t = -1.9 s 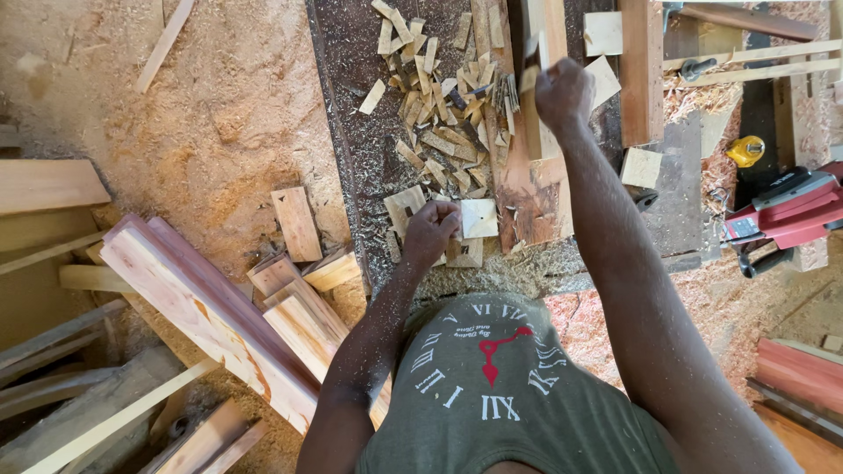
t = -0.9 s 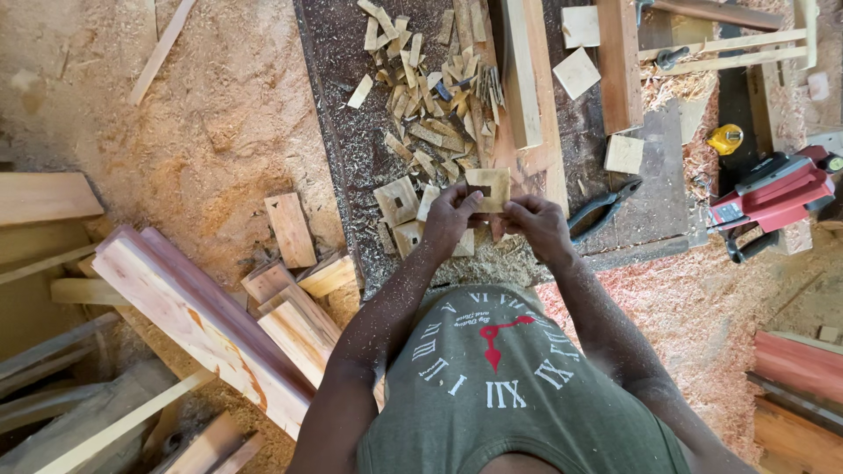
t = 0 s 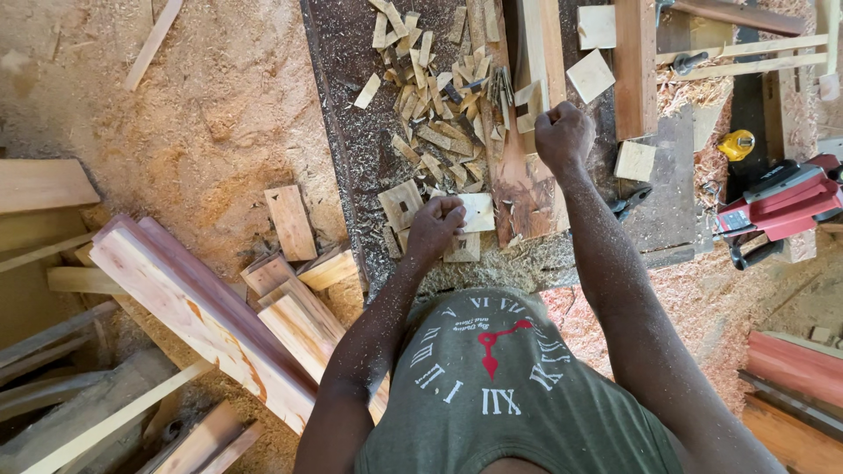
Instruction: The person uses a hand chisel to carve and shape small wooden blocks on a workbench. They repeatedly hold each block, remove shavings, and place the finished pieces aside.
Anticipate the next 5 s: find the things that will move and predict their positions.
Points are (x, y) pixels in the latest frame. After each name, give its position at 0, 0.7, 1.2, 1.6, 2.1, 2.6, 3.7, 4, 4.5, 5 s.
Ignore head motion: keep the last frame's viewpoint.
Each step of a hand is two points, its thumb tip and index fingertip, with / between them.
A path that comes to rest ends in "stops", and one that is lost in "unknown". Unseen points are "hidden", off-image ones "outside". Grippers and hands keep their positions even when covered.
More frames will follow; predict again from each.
wooden block with square hole: (528, 107) (526, 78) (529, 65) (509, 212) (440, 174) (435, 172) (425, 182) stops
square wooden block with dark side: (635, 161) (635, 161) (635, 161) (635, 161) (634, 152) (605, 179) (529, 141) (530, 130) (529, 112) (526, 93)
left hand: (462, 209)/(460, 204) (455, 207)/(455, 204) (452, 207)/(453, 208) (508, 247)/(490, 190) (456, 198)/(433, 153) (478, 203)/(462, 167) (487, 211)/(480, 199) (436, 193)/(422, 181) (436, 203)/(426, 191) (427, 205)/(418, 194)
right hand: (548, 119)/(550, 124) (545, 91)/(547, 96) (547, 75)/(545, 79) (529, 222)/(530, 226) (613, 173)/(644, 147) (636, 181)/(622, 189) (542, 159)/(549, 158) (541, 145)/(548, 146) (539, 126)/(548, 128) (535, 108)/(543, 109)

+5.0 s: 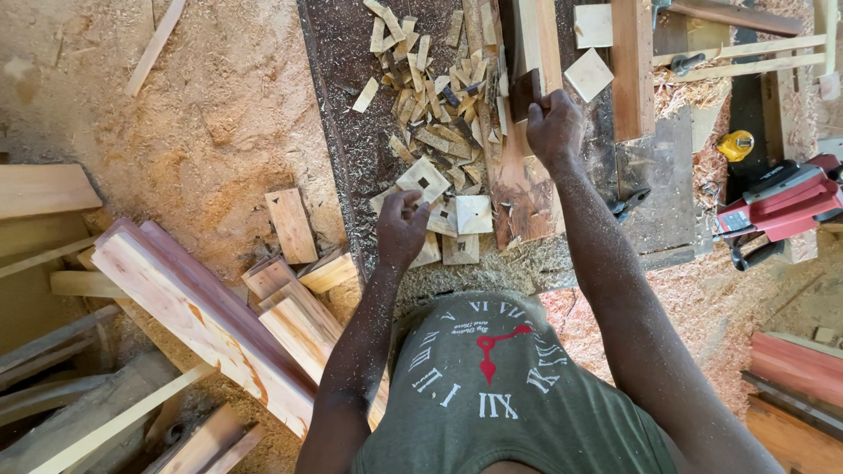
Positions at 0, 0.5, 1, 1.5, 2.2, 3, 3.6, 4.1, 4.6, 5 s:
square wooden block with dark side: (526, 93) (527, 75) (525, 52) (514, 180) (474, 79) (507, 126) (501, 163) (511, 213) (526, 166) (531, 126)
pile of small wood offcuts: (433, 100) (433, 100) (433, 100) (433, 100) (421, 78) (422, 89) (421, 97) stops
left hand: (426, 207)/(417, 197) (421, 209)/(417, 200) (418, 212)/(415, 200) (439, 215)/(429, 198) (463, 82)/(456, 81) (493, 131)/(485, 124) (486, 175)/(469, 147) (487, 213)/(485, 200) (498, 202)/(491, 192) (485, 210)/(483, 201)
right hand: (535, 108)/(543, 110) (535, 91)/(539, 94) (530, 69)/(535, 72) (524, 191)/(531, 191) (526, 213)/(519, 213) (536, 233)/(530, 232) (509, 224)/(507, 214) (531, 215)/(522, 212) (544, 181)/(544, 183) (550, 137)/(553, 142)

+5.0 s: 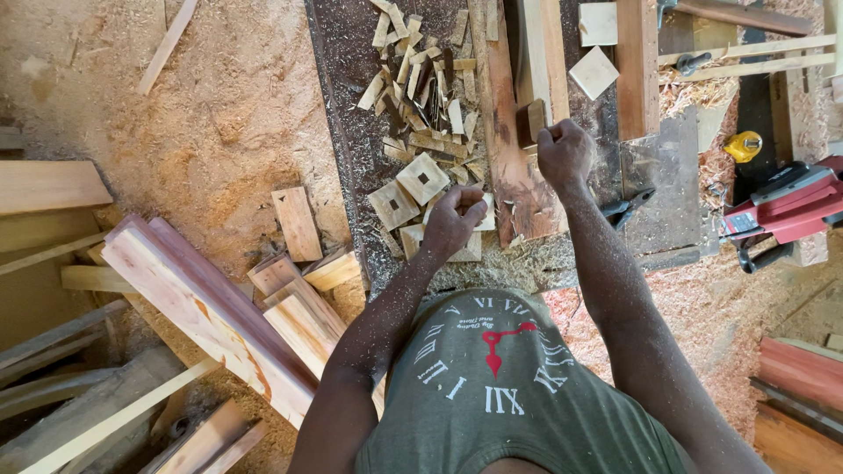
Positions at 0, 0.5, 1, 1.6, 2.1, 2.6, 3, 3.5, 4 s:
square wooden block with dark side: (529, 122) (532, 102) (526, 87) (528, 56) (502, 216) (495, 188) (535, 136) (531, 116) (528, 92)
left hand: (483, 204)/(481, 196) (470, 207)/(469, 199) (459, 213)/(459, 208) (451, 215)/(454, 209) (486, 226)/(477, 205) (484, 200)/(488, 200) (485, 211)/(486, 208) (472, 210)/(472, 207) (470, 211)/(470, 209)
right hand: (548, 134)/(551, 139) (547, 114)/(551, 120) (539, 96)/(542, 102) (540, 67)/(539, 71) (529, 205)/(526, 204) (518, 207)/(517, 205) (552, 148)/(556, 151) (548, 129)/(553, 133) (546, 102)/(550, 107)

